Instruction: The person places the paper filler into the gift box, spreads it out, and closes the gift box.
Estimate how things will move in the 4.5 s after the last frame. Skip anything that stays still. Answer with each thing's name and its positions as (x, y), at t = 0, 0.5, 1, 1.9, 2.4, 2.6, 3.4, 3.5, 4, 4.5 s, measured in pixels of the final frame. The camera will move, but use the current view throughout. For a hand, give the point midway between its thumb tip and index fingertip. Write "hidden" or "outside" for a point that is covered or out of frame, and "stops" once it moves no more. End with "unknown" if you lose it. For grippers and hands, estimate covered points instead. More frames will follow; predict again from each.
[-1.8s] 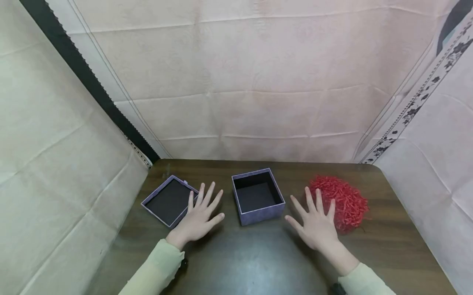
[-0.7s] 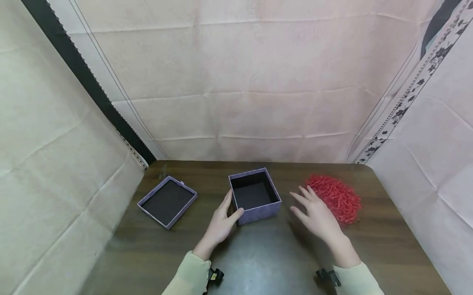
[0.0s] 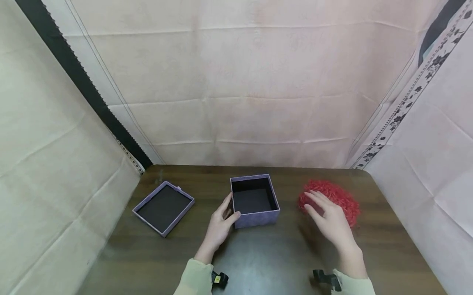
bunch of red shredded paper filler: (331, 200) (331, 200) (331, 200) (320, 204) (320, 202) (321, 199) (323, 184) (321, 182) (300, 189) (280, 186)
right hand: (303, 200) (317, 195) (324, 189) (322, 199) (328, 195) (333, 191) (338, 177) (335, 177) (308, 185) (285, 181)

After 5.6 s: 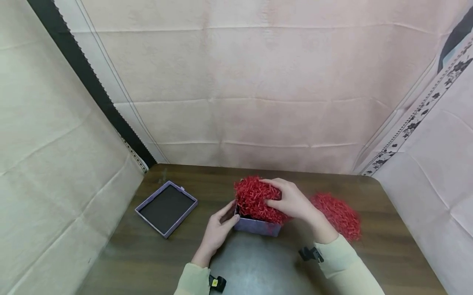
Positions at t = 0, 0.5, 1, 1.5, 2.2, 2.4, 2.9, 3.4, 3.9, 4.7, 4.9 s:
bunch of red shredded paper filler: (259, 199) (256, 202) (254, 202) (253, 203) (255, 205) (253, 206) (250, 206) (253, 201) (252, 201) (250, 205) (251, 205)
right hand: (260, 191) (256, 195) (254, 196) (252, 197) (259, 203) (256, 206) (249, 208) (237, 212) (238, 211) (249, 203) (250, 199)

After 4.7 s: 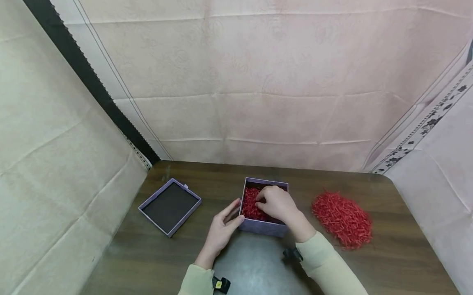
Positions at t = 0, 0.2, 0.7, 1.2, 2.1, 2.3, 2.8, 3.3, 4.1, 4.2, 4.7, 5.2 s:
bunch of red shredded paper filler: (255, 205) (255, 205) (258, 205) (262, 212) stops
bunch of red shredded paper filler: (342, 219) (342, 219) (342, 219) (342, 219) (335, 223) (334, 223) (332, 223) (332, 224) (332, 223) (331, 224) (333, 218) (324, 209)
right hand: (254, 203) (255, 199) (259, 195) (280, 191) (328, 212) (328, 215) (327, 219) (327, 219) (328, 219) (327, 218) (326, 208) (316, 201)

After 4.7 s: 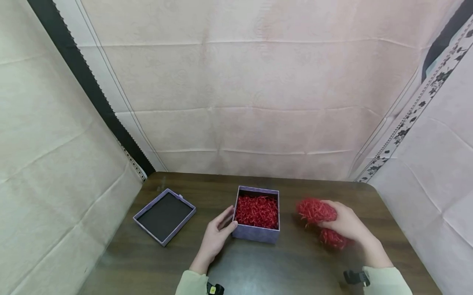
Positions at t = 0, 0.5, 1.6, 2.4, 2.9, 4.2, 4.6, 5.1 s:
bunch of red shredded paper filler: (321, 219) (312, 210) (277, 205) (251, 195) (248, 201) (253, 206) stops
right hand: (315, 211) (306, 205) (271, 199) (248, 192) (247, 198) (250, 204) (256, 212) (255, 208)

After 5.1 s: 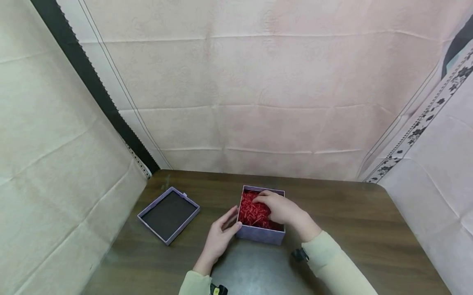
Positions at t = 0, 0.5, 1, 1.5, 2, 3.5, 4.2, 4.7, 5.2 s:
bunch of red shredded paper filler: (256, 210) (251, 211) (251, 210) (254, 209) (256, 207) (259, 209) (270, 211) stops
left hand: (238, 214) (238, 215) (238, 215) (238, 215) (238, 215) (238, 215) (237, 215) (237, 215) (185, 200)
right hand: (260, 209) (248, 213) (252, 213) (254, 210) (263, 217) (267, 211) (272, 209) (280, 210) (279, 214)

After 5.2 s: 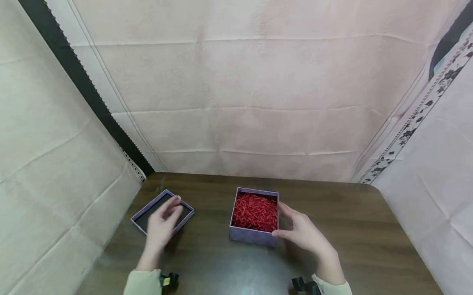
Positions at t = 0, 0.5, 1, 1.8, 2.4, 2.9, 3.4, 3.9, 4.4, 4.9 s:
purple gift box lid with ribbon: (160, 214) (163, 218) (162, 219) (172, 217) (199, 206) (238, 209) (256, 221) (256, 209) (259, 203) (263, 192)
left hand: (179, 202) (139, 215) (137, 223) (145, 218) (171, 198) (210, 198) (232, 205) (227, 198) (230, 198) (230, 202)
right hand: (273, 216) (272, 217) (272, 217) (272, 218) (272, 218) (275, 202) (281, 203) (278, 203) (276, 203) (274, 208)

